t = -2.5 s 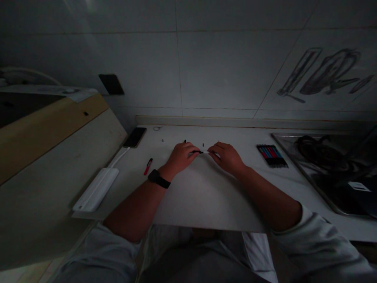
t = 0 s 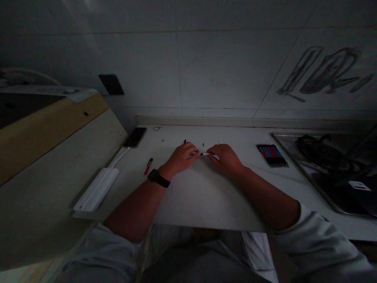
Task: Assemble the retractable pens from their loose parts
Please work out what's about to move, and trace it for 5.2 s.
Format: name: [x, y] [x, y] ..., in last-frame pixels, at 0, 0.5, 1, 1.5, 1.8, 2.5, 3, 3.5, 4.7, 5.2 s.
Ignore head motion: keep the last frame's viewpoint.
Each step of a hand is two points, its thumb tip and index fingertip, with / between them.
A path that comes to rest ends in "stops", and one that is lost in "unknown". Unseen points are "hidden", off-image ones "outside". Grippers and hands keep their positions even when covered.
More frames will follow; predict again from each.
white pen barrel: [209, 154] [208, 155] [208, 155] [206, 155] [209, 145] [226, 141] [237, 137] [273, 125] [256, 143] [256, 144]
black pen grip with tip and refill: [200, 154] [199, 155] [199, 155] [197, 154] [195, 149] [222, 153] [231, 147] [261, 137] hidden hidden
right hand: [208, 156]/[206, 154] [207, 157]/[206, 155] [207, 157]/[207, 155] [207, 156]/[207, 154] [213, 146]/[214, 142] [229, 134]/[229, 130] [242, 127]/[242, 123] [281, 118]/[282, 114] [254, 146]/[252, 143] [255, 145]/[254, 142]

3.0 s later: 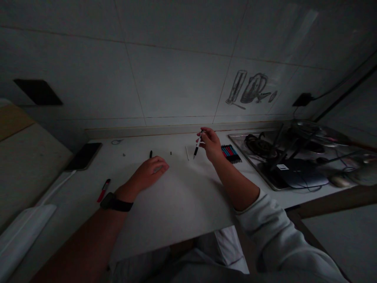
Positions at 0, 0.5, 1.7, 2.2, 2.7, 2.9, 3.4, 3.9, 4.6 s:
white pen barrel: [199, 142] [225, 129] [218, 145] [218, 146] [219, 146] [219, 146] [219, 147] [219, 149] [220, 152]
black pen grip with tip and refill: [196, 152] [219, 139] hidden hidden hidden hidden hidden hidden hidden
left hand: [167, 167]/[169, 169] [167, 167]/[168, 169] [167, 168]/[168, 169] [167, 168]/[168, 169] [167, 168]/[168, 169] [167, 168]/[168, 169] [167, 169]/[168, 169] [167, 169]/[168, 169] [161, 163]/[163, 163]
right hand: [202, 133]/[202, 129] [230, 123]/[230, 119] [216, 148]/[214, 145] [217, 147]/[216, 145] [218, 148]/[217, 145] [218, 148]/[217, 145] [218, 148]/[217, 146] [218, 148]/[217, 145] [179, 164]/[177, 165]

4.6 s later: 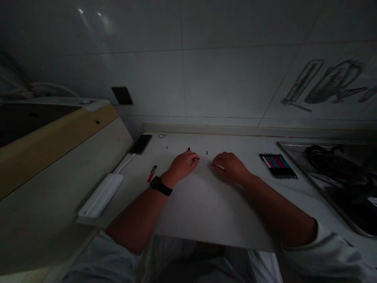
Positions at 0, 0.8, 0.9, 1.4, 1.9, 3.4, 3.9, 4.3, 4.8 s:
red pen barrel: [152, 174] [152, 174] [152, 174] [161, 170] [201, 166] [215, 156] stops
left hand: [198, 161]/[200, 161] [159, 148]/[156, 147] [155, 158]/[151, 159] [158, 174]/[156, 175] [198, 167]/[196, 166] [206, 164]/[207, 163] [206, 163]/[206, 162] stops
right hand: [215, 165]/[212, 166] [211, 170]/[209, 171] [210, 170]/[209, 171] [210, 171]/[209, 171] [209, 169]/[207, 161] [212, 161]/[213, 160] stops

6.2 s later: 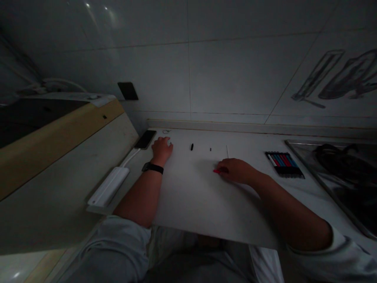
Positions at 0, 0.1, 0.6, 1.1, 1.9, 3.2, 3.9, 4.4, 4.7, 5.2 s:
silver pen tip cone: [169, 144] [169, 144] [182, 139] [179, 140] [200, 151] [204, 154] [205, 155] [205, 155] [205, 155] hidden
black pen grip: [191, 147] [191, 147] [191, 147] [191, 147] [216, 151] [210, 154] [212, 155] [211, 155] [211, 156] [201, 145]
left hand: [171, 145]/[170, 139] [172, 146]/[171, 142] [184, 140]/[184, 140] [182, 140]/[181, 139] [201, 153]/[201, 151] [206, 156]/[204, 155] [205, 156]/[204, 156] [205, 157]/[204, 156] [206, 158]/[205, 156] [200, 149]/[201, 149]
right hand: [221, 173]/[218, 172] [221, 173]/[218, 172] [217, 158]/[213, 153] [195, 146]/[191, 147] [217, 154]/[213, 151] [214, 157]/[212, 156] [215, 159]/[212, 156] [215, 159]/[213, 156] [215, 160]/[212, 156] [220, 148]/[217, 144]

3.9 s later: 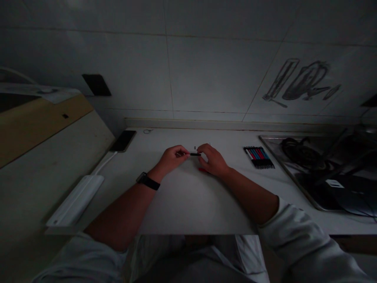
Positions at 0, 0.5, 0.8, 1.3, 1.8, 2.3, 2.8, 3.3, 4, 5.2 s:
black pen grip: [196, 154] [195, 154] [195, 154] [185, 144] [185, 144] [190, 150] [192, 152] [190, 149] [190, 149] [190, 152]
thin white ink refill: [209, 148] [209, 148] [209, 148] [209, 148] [209, 148] [209, 148] [209, 148] [209, 148] hidden [199, 150]
left hand: [189, 155]/[188, 155] [189, 156]/[188, 155] [190, 157]/[189, 155] [184, 148]/[185, 148] [183, 148]/[184, 147] [189, 153]/[189, 151] [190, 156]/[191, 155] [189, 152]/[190, 151] stops
right hand: [199, 157]/[197, 154] [199, 158]/[197, 155] [200, 158]/[196, 155] [204, 146]/[200, 143] [196, 147]/[195, 148] [200, 147]/[201, 147] [197, 150]/[198, 149] [209, 142]/[206, 140] [213, 151]/[212, 152] [202, 151]/[199, 152]

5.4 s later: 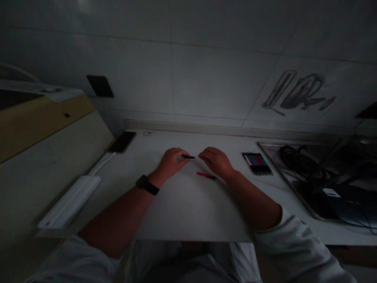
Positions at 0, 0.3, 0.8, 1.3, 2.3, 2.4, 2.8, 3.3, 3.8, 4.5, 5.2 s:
red pen barrel: [206, 175] [206, 175] [206, 175] [206, 175] [210, 151] [209, 152] [203, 158] [202, 159] stops
thin white ink refill: [198, 157] [200, 158] [198, 158] [194, 148] [198, 151] [197, 153] hidden hidden hidden hidden hidden
right hand: [201, 157]/[198, 158] [199, 160]/[195, 156] [200, 158]/[199, 158] [204, 160]/[206, 158] [206, 152]/[205, 152] [206, 153]/[205, 153] [201, 159]/[199, 158] stops

